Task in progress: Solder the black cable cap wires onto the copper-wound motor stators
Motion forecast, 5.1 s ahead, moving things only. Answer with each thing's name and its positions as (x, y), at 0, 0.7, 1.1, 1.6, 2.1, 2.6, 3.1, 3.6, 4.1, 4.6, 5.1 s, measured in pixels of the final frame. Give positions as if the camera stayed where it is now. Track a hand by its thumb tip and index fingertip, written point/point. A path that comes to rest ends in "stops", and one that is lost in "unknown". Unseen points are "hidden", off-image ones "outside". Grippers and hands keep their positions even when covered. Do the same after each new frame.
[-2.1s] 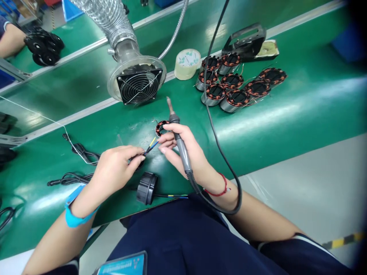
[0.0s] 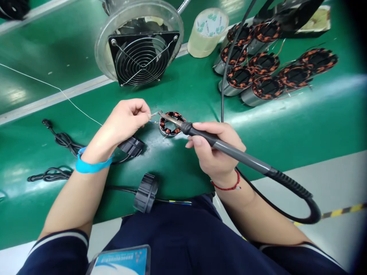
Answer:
soldering iron: (224, 147) (217, 144) (216, 145) (216, 145) (208, 127) (179, 123) (176, 122) (188, 117) (214, 135) (219, 168) (216, 167)
thin silver solder wire: (70, 100) (72, 98) (73, 98) (73, 100) (70, 99) (67, 99) (62, 102) (65, 99) (64, 98) (71, 102) (72, 104)
left hand: (147, 119)/(149, 121) (148, 117)/(151, 119) (147, 117)/(151, 119) (148, 116)/(151, 119) (148, 115)/(149, 118) (146, 115)/(148, 118) (146, 114)/(145, 115) (153, 117)/(150, 122) (149, 124)/(149, 129) stops
right hand: (191, 138)/(193, 127) (188, 139)/(191, 126) (190, 139)/(192, 127) (189, 139)/(193, 126) (180, 117)/(176, 96) (164, 123)/(163, 101) (160, 121)/(161, 97) (161, 116)/(169, 91) (186, 125)/(187, 105) (188, 154)/(192, 146) (184, 155)/(189, 145)

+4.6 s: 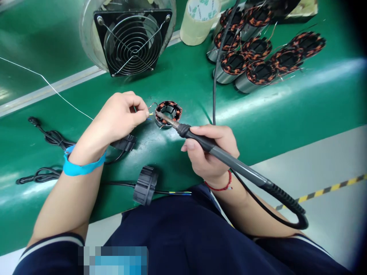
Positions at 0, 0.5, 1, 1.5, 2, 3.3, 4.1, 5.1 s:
soldering iron: (218, 152) (215, 152) (215, 151) (209, 134) (176, 122) (186, 118) (216, 145) (219, 152)
black cap with cable: (123, 142) (124, 142) (124, 141) (124, 141) (125, 140) (118, 147) (119, 151) (129, 144)
thin silver solder wire: (56, 92) (57, 94) (57, 94) (54, 92) (50, 88) (46, 92) (52, 96) (60, 99)
right hand: (186, 141)/(190, 132) (182, 143)/(187, 132) (181, 142)/(188, 131) (180, 125)/(180, 102) (164, 120)/(158, 98) (167, 120)/(161, 95) (187, 136)/(188, 119) (185, 143)/(191, 132)

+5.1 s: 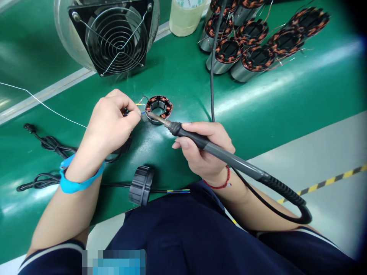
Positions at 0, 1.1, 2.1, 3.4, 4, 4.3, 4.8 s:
soldering iron: (211, 147) (213, 148) (215, 147) (190, 145) (219, 144) (215, 143) (217, 146)
right hand: (177, 141)/(181, 129) (179, 139)/(183, 128) (181, 140)/(184, 129) (163, 140)/(163, 134) (181, 136)/(183, 123) (178, 136)/(181, 123) (182, 137)/(185, 125)

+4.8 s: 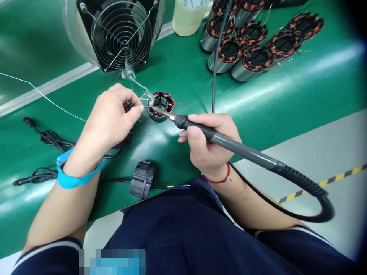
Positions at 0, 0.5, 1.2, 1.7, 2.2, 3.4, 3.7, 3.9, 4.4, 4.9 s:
soldering iron: (219, 139) (215, 139) (221, 139) (221, 114) (177, 103) (171, 101) (169, 102) (169, 102) (167, 100) (162, 113)
copper-wound motor stator: (161, 106) (161, 106) (161, 106) (161, 106) (157, 106) (156, 110) (154, 117) (153, 118) (149, 119) (146, 117)
black cap with cable: (123, 140) (123, 140) (124, 140) (124, 138) (121, 142) (115, 137) (117, 139) (120, 138) (134, 123) (127, 122)
thin silver solder wire: (46, 98) (47, 97) (49, 99) (45, 99) (42, 96) (31, 91) (24, 90) (16, 87) (39, 80) (38, 59)
left hand: (139, 108)/(139, 112) (139, 108)/(136, 114) (138, 107)/(138, 113) (140, 106)/(138, 112) (139, 107)/(138, 113) (131, 111)/(130, 121) (138, 110)/(131, 124) (137, 114)/(131, 119) (152, 96)/(145, 101) (137, 104)/(130, 104)
right hand: (185, 131)/(188, 118) (181, 133)/(185, 120) (186, 132)/(190, 117) (181, 108)/(179, 79) (154, 105)/(155, 80) (155, 101)/(150, 80) (152, 100)/(151, 82) (153, 101)/(151, 82) (156, 98)/(152, 78) (155, 107)/(145, 87)

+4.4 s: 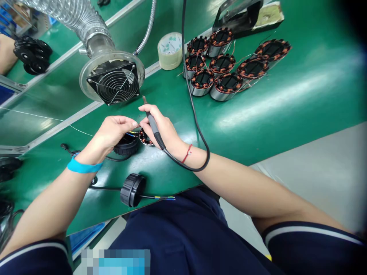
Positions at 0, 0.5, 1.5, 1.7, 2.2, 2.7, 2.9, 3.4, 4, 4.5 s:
soldering iron: (153, 125) (148, 135) (148, 140) (151, 135) (145, 135) (153, 130) (155, 130) (131, 149) (243, 99) (175, 117)
copper-wound motor stator: (146, 137) (144, 135) (143, 135) (144, 133) (143, 130) (83, 115) stops
copper-wound motor stator: (201, 82) (201, 82) (201, 82) (201, 82) (201, 82) (201, 82) (201, 82) (201, 82) (201, 82) (168, 107)
black cap with cable: (126, 144) (120, 144) (117, 151) (117, 152) (113, 150) (66, 133) stops
black cap with cable: (132, 189) (132, 189) (132, 189) (132, 189) (132, 189) (132, 189) (132, 189) (132, 189) (131, 191) (116, 166)
thin silver solder wire: (69, 125) (69, 116) (66, 129) (68, 128) (64, 128) (17, 145) (28, 146) (28, 135) (29, 171) (37, 156)
left hand: (140, 123)/(137, 127) (127, 131)/(124, 130) (130, 137)/(133, 139) (135, 137)/(137, 139) (121, 128)/(121, 139) (50, 125)/(55, 121) (65, 142)/(64, 137) (91, 154)/(101, 159) (132, 202)/(133, 175) (111, 159)/(115, 147)
right hand: (144, 124)/(139, 111) (143, 131)/(133, 118) (142, 139)/(131, 127) (144, 137)/(133, 122) (140, 135)/(130, 120) (144, 132)/(137, 118) (145, 131)/(138, 118) (119, 155)/(107, 137) (216, 108)/(212, 92) (168, 114)/(163, 110)

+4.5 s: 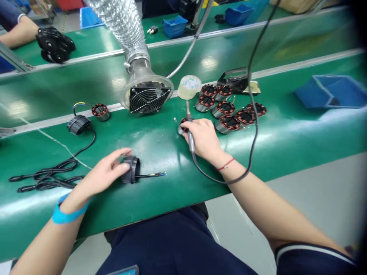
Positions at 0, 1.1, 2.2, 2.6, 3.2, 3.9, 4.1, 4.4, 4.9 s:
soldering iron: (190, 136) (170, 151) (181, 145) (192, 155) (180, 159) (179, 160) (179, 157) (196, 155) (203, 164)
copper-wound motor stator: (184, 126) (161, 150) (168, 144) (169, 144) (164, 144) (164, 144) (164, 144) (168, 144) (169, 144)
black cap with cable: (130, 169) (132, 176) (134, 178) (136, 157) (137, 166) (140, 171) (140, 168) (136, 160) (137, 159)
thin silver solder wire: (54, 141) (78, 126) (99, 131) (89, 123) (80, 130) (104, 116) (101, 117) (98, 116) (101, 119)
left hand: (129, 161)/(129, 151) (151, 147)/(145, 155) (152, 189)/(153, 185) (142, 162)/(145, 160) (141, 151)/(143, 157) (156, 163)/(152, 175) (155, 157)/(153, 162) (151, 142)/(150, 147) (152, 140)/(151, 145)
right hand: (184, 132)/(180, 128) (157, 160)/(158, 142) (168, 154)/(169, 133) (175, 154)/(175, 139) (158, 158)/(162, 140) (158, 160)/(163, 145) (160, 155)/(165, 141) (179, 149)/(179, 134) (182, 159)/(183, 148)

